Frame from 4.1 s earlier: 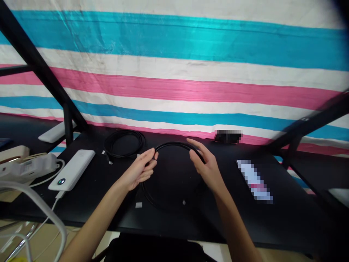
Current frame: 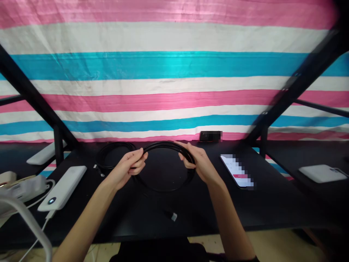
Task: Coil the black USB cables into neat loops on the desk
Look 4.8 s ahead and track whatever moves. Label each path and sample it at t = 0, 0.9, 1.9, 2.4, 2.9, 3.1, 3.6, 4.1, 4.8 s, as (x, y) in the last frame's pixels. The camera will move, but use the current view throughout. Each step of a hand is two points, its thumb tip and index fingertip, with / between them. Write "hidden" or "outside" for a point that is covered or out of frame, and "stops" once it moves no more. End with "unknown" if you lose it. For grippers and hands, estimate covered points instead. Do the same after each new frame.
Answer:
black USB cable: (164, 167) (146, 180) (157, 154) (152, 180) (137, 191) (135, 189) (139, 160) (152, 159) (159, 155)
left hand: (144, 149)/(144, 161) (151, 169)/(152, 164) (146, 157)/(147, 170) (145, 159)/(144, 148) (145, 161)/(135, 178) (141, 160)/(129, 176) (117, 149)/(116, 165) (146, 163)/(143, 160) (130, 159)/(127, 157)
right hand: (186, 144)/(173, 142) (177, 163)/(166, 153) (194, 141)/(188, 131) (174, 153)/(167, 142) (165, 159)/(156, 162) (169, 156)/(165, 164) (157, 165)/(154, 167) (164, 160)/(165, 161) (168, 157)/(179, 148)

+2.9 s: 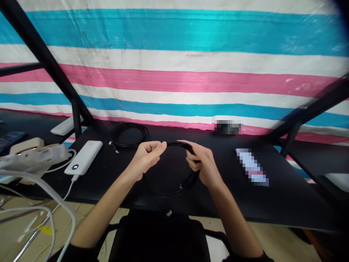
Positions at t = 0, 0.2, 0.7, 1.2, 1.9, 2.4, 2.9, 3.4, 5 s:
black USB cable: (170, 169) (170, 166) (162, 139) (168, 142) (173, 139) stops
black USB cable: (129, 135) (129, 135) (129, 135) (129, 135) (129, 135) (125, 132) (111, 122) (119, 116) (148, 143)
left hand: (168, 142)/(154, 157) (163, 141)/(148, 155) (135, 127)/(133, 143) (160, 146)/(156, 142) (143, 140)/(140, 138) (137, 135)/(135, 134) (111, 117)/(112, 117) (99, 107)/(100, 111) (58, 130)/(66, 136)
right hand: (189, 143)/(176, 145) (194, 140)/(187, 147) (174, 148)/(170, 150) (178, 145)/(178, 146) (181, 143)/(193, 136) (171, 152)/(173, 142) (174, 150)/(173, 144) (179, 135)/(167, 134) unknown

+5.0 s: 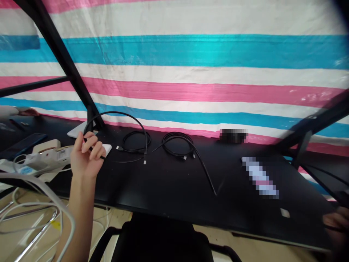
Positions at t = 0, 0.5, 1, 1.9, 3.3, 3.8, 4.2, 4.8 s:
black USB cable: (155, 148) (164, 147) (186, 154) (192, 137) (169, 149) (172, 180) (173, 169) (167, 148)
left hand: (80, 133)/(86, 138) (63, 139)/(70, 132) (110, 137)/(116, 136) (103, 147)/(112, 147) (140, 153)/(148, 166) (160, 151)/(168, 161) (162, 145)/(152, 161) (146, 139)/(144, 156)

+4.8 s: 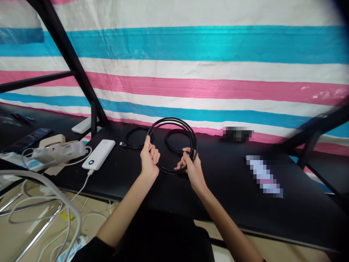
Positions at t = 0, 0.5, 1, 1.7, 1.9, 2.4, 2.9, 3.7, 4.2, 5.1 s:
black USB cable: (172, 145) (183, 133) (181, 138) (182, 142) stops
left hand: (150, 136)/(149, 153) (176, 140)/(173, 140) (174, 143)/(169, 140) (171, 141)/(166, 139) (172, 138)/(167, 136) (171, 140)/(168, 134) (159, 174)/(163, 171) (152, 186)/(149, 178) stops
right hand: (183, 152)/(184, 151) (188, 140)/(191, 138) (191, 143)/(191, 144) (194, 144)/(195, 143) (194, 145)/(195, 143) (197, 142)/(197, 140) (209, 144)/(210, 141) (237, 137)/(239, 128) stops

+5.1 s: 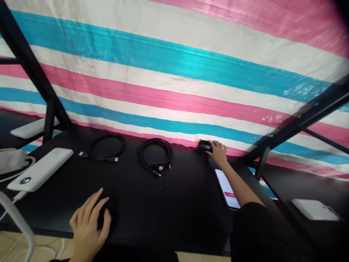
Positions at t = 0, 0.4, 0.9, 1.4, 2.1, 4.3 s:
black USB cable: (106, 147) (106, 147) (106, 147) (106, 147) (127, 168) (219, 128)
left hand: (107, 209)/(108, 198) (107, 210)/(107, 198) (111, 207)/(115, 203) (110, 155)/(110, 154) (127, 210)/(135, 200) (91, 158)/(92, 162)
right hand: (208, 149)/(209, 141) (209, 151)/(211, 140) (182, 156)/(186, 146) (104, 219)/(102, 205) (114, 169)/(117, 155) unknown

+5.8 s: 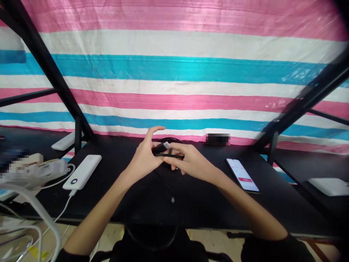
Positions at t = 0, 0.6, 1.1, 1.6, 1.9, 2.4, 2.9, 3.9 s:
black USB cable: (159, 182) (169, 175) (171, 168) (180, 150) (181, 144) (177, 146) (182, 154) (170, 174)
left hand: (168, 156)/(165, 128) (166, 150)/(164, 130) (167, 149)/(169, 154) (170, 208)/(162, 168) (169, 185)/(165, 160) (175, 188)/(179, 180) (153, 175)/(155, 166) (166, 166)/(162, 163)
right hand: (162, 159)/(160, 154) (183, 138)/(185, 133) (180, 156)/(178, 143) (207, 129)/(200, 131) (205, 131)/(197, 133) (208, 130)/(201, 135) (201, 137)/(195, 134) (173, 162)/(168, 154)

